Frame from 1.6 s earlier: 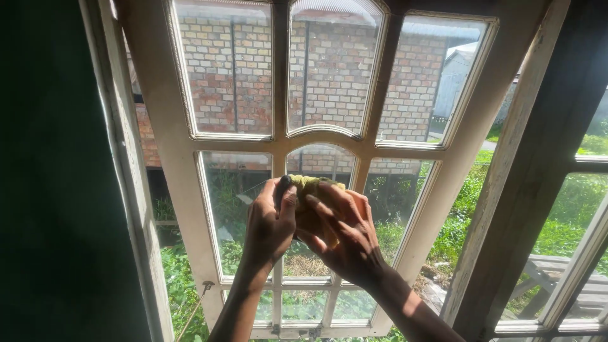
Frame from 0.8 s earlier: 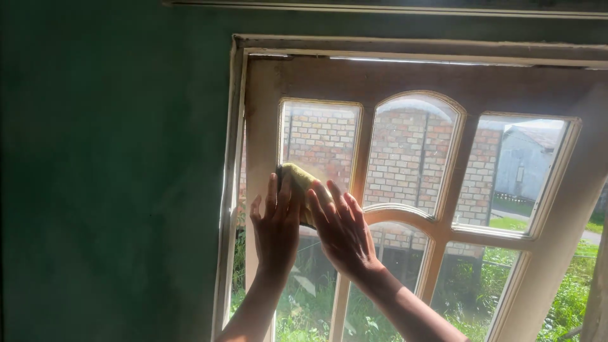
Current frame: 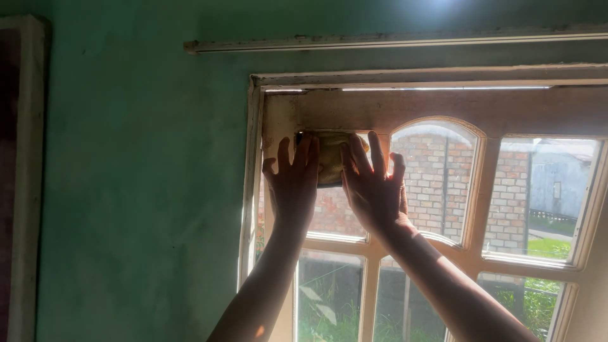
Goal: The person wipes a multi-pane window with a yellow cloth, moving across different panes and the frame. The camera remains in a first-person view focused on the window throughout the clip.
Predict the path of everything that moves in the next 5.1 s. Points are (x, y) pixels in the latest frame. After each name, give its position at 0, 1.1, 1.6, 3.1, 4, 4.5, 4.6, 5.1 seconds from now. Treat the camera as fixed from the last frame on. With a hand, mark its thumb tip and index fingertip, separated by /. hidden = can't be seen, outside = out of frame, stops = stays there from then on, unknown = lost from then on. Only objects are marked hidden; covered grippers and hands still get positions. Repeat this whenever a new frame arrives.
yellow cloth with dark trim: (331, 158) (375, 253) (358, 162) (333, 222) (340, 254) (367, 333) outside outside
left hand: (320, 170)/(317, 146) (361, 248)/(365, 242) (340, 155)/(345, 143) (314, 217)/(313, 214) (315, 249)/(322, 251) (366, 332)/(344, 287) outside/(333, 329) outside
right hand: (348, 174)/(344, 149) (401, 258)/(396, 250) (381, 173)/(375, 161) (360, 229)/(355, 221) (368, 258)/(363, 253) outside/(393, 329) outside outside

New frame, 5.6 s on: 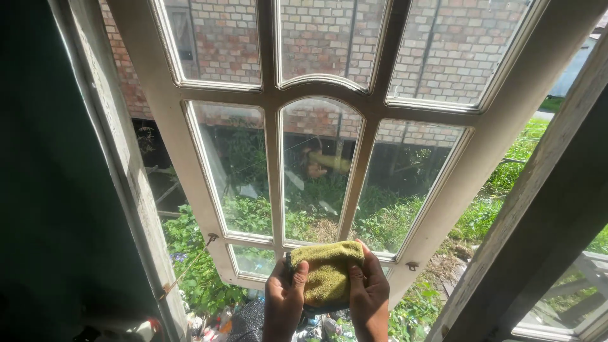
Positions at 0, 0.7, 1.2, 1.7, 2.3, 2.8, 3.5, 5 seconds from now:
yellow cloth with dark trim: (326, 276) (307, 258) (279, 255) (292, 211) (441, 81) (460, 21) (425, 80) outside
left hand: (303, 265)/(305, 272) (277, 267)/(278, 250) (255, 240)/(256, 220) (271, 197)/(255, 168) (410, 86)/(418, 51) (414, 42)/outside (345, 44)/(359, 11) (335, 56)/(348, 31)
right hand: (352, 266)/(357, 242) (334, 248)/(334, 242) (308, 238)/(312, 217) (315, 216)/(333, 175) (422, 104)/(436, 63) (424, 50)/outside (386, 107)/(387, 74) (488, 26)/(511, 8)

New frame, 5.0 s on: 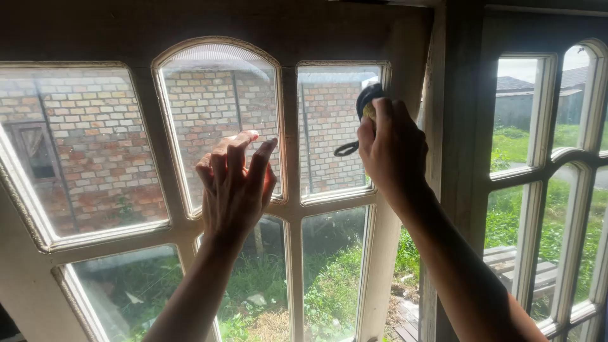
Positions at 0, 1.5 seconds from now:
yellow cloth with dark trim: (372, 106) (335, 78)
left hand: (260, 160)/(268, 140) (301, 107)/(316, 75)
right hand: (364, 123)/(373, 111) (336, 85)/(323, 72)

